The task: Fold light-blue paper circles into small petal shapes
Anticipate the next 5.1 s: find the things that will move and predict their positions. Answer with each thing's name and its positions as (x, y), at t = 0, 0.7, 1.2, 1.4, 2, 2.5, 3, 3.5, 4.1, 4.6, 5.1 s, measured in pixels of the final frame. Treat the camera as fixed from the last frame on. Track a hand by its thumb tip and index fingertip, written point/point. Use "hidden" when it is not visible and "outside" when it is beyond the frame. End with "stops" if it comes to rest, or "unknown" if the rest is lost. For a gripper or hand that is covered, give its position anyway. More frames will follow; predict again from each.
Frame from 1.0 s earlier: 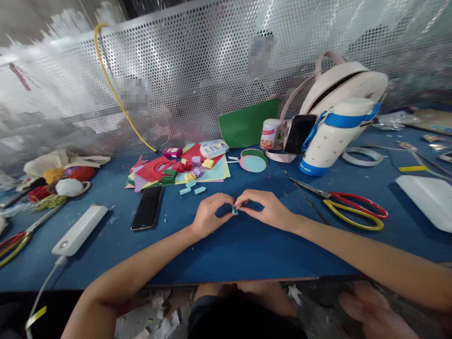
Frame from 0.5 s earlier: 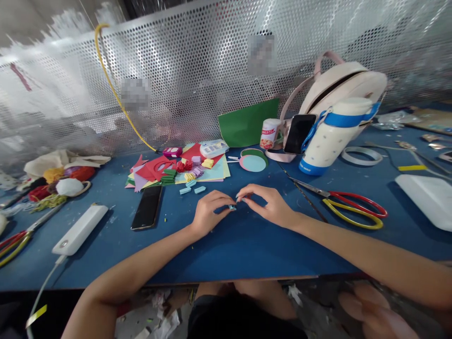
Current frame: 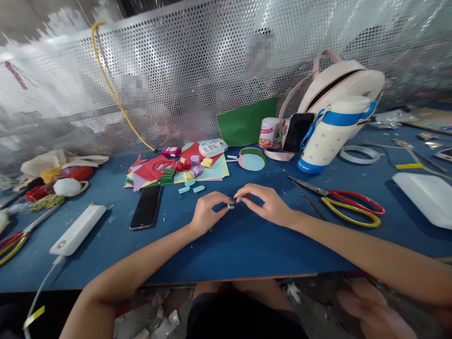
small folded light-blue paper petal: (231, 205) (232, 202) (232, 203) (230, 201) (235, 203) (235, 205) (234, 204) (235, 206) (238, 211) (239, 216) (238, 209)
left hand: (232, 204)/(235, 205) (232, 203)/(234, 201) (236, 207)/(234, 201) (236, 207)/(235, 198) (234, 202)/(243, 198) (236, 207)/(241, 201) (235, 207)/(238, 191) (236, 208)/(238, 192) (238, 213)/(242, 193) (237, 217)/(246, 195) (235, 212)/(245, 189)
right hand: (242, 198)/(236, 200) (243, 199)/(235, 201) (239, 202)/(234, 201) (238, 203)/(235, 199) (238, 199)/(239, 202) (240, 202)/(243, 209) (237, 202)/(238, 205) (239, 203)/(241, 208) (236, 209)/(240, 209) (236, 217)/(243, 212) (236, 209)/(244, 204)

